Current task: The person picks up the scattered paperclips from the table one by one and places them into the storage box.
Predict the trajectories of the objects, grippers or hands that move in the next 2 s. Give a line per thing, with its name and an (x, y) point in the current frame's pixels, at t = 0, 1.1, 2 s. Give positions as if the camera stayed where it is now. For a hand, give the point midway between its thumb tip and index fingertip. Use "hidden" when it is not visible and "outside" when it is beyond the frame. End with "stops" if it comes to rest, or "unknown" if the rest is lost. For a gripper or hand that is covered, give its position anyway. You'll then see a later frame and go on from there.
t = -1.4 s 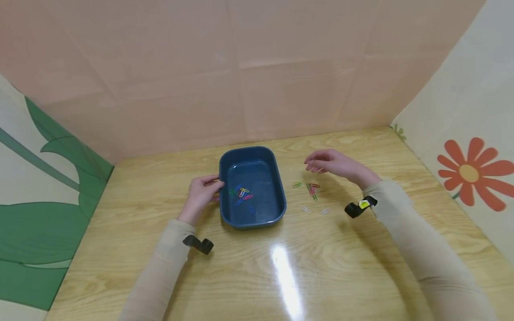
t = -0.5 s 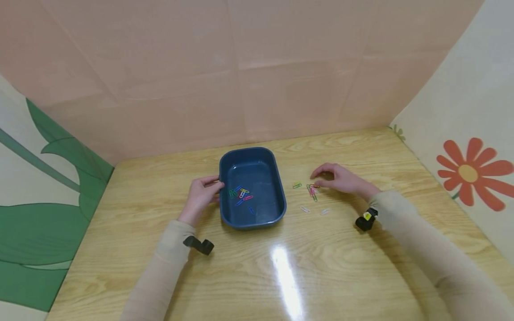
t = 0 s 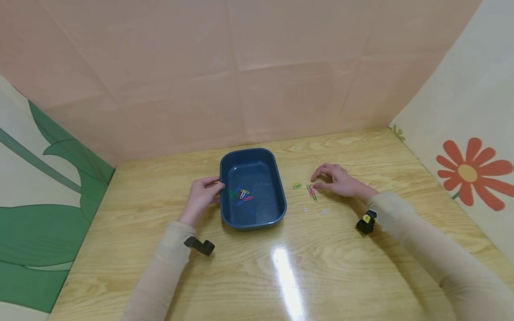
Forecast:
red paperclip: (315, 185) (314, 184) (258, 174)
right hand: (323, 183) (325, 183) (267, 167)

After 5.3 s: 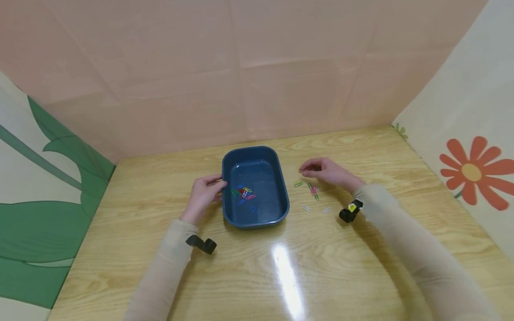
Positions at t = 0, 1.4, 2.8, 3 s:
yellow paperclip: (300, 181) (300, 181) (284, 162) (268, 156)
right hand: (311, 172) (310, 181) (296, 157) (280, 156)

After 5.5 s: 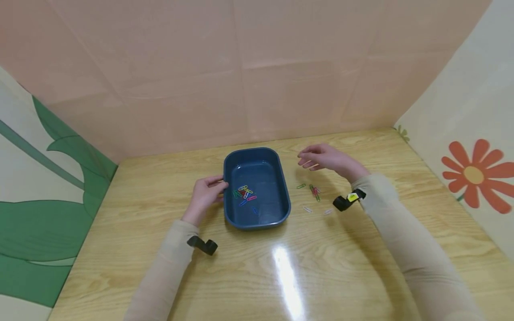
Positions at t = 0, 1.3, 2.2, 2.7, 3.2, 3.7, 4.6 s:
green paperclip: (301, 186) (301, 186) (301, 185) (302, 183) (302, 170) (276, 173) (244, 186)
right hand: (310, 156) (308, 185) (311, 185) (311, 179) (310, 164) (286, 165) (251, 176)

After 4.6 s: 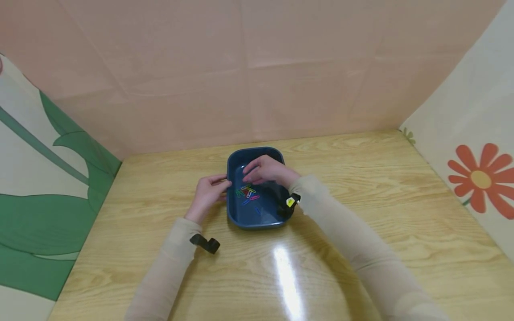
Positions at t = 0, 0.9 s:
right hand: (254, 176) (266, 162)

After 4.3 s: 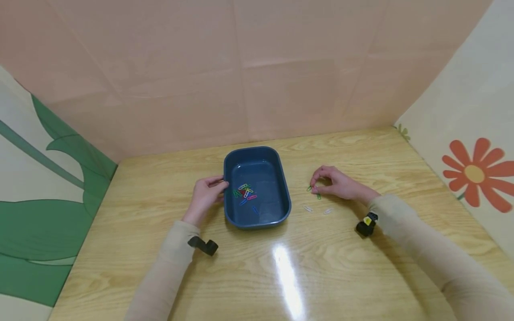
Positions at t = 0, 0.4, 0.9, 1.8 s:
pink paperclip: (312, 190) (312, 189) (313, 188) (269, 176)
right hand: (322, 189) (323, 187) (323, 185) (280, 169)

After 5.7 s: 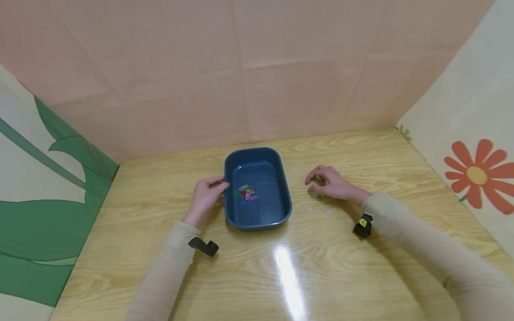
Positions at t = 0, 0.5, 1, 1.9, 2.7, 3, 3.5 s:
green paperclip: (310, 190) (309, 189) (309, 189) (288, 173) (246, 181) (246, 188) (246, 188)
right hand: (317, 186) (318, 190) (319, 189) (299, 167) (256, 177) (256, 178) (254, 172)

